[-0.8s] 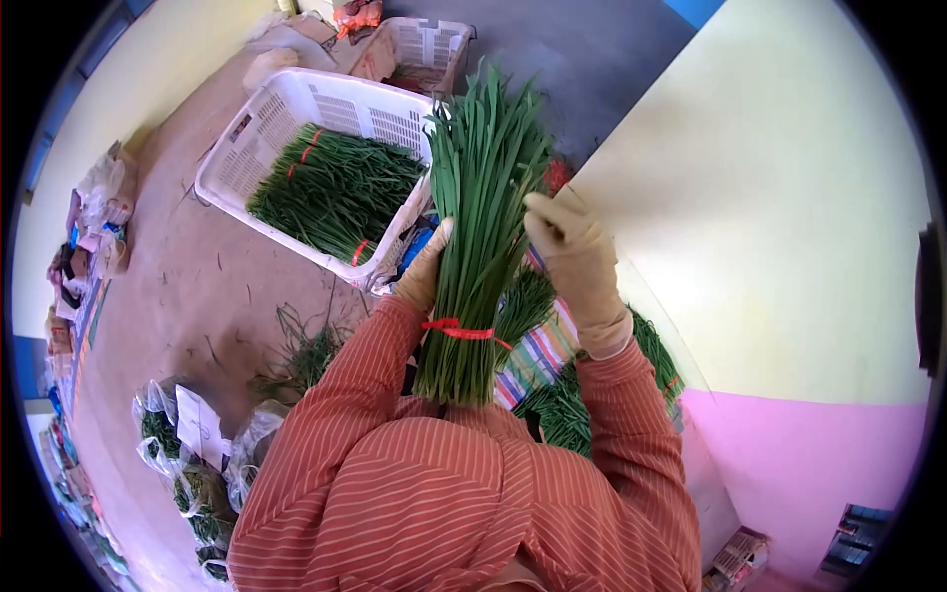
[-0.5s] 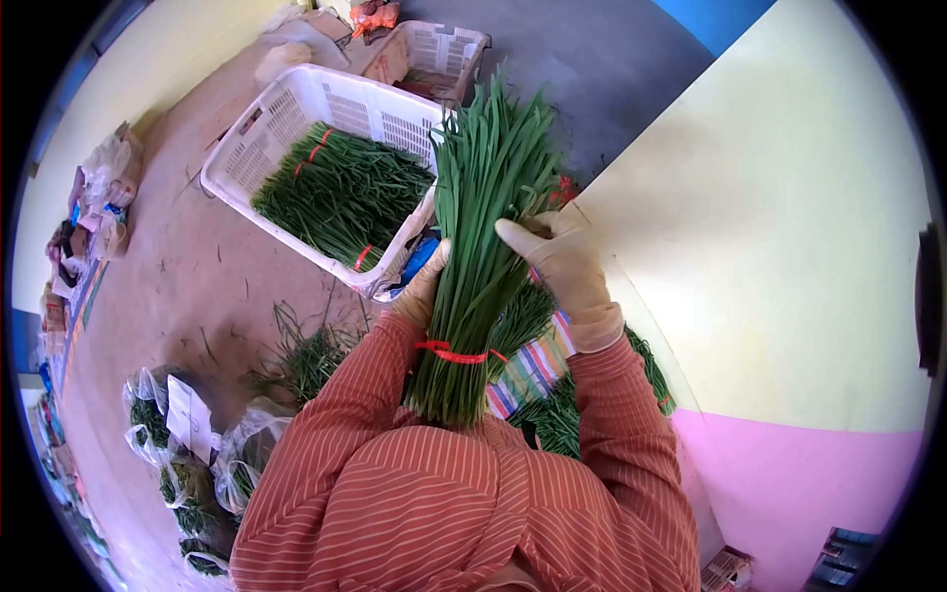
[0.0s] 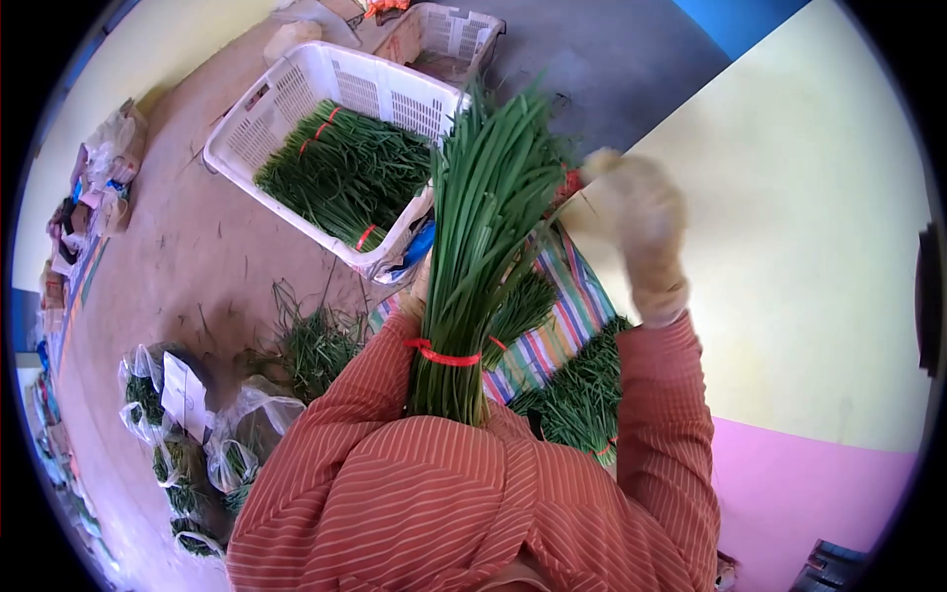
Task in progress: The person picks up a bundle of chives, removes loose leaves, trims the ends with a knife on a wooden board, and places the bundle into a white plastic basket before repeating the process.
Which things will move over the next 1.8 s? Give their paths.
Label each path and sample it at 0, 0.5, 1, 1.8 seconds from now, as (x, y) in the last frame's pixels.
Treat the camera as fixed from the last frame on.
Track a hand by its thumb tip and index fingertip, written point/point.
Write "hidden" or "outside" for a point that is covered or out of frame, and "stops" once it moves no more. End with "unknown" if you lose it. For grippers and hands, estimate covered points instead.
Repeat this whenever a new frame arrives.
chive bundle tied with red band: (476, 252) (435, 228) (437, 238) (419, 245)
left hand: (460, 237)/(494, 231) (425, 220)/(471, 215) (404, 249)/(436, 244) (383, 256)/(422, 252)
right hand: (582, 190)/(592, 176) (457, 274)/(468, 248) (521, 220)/(529, 187) (454, 236)/(451, 224)

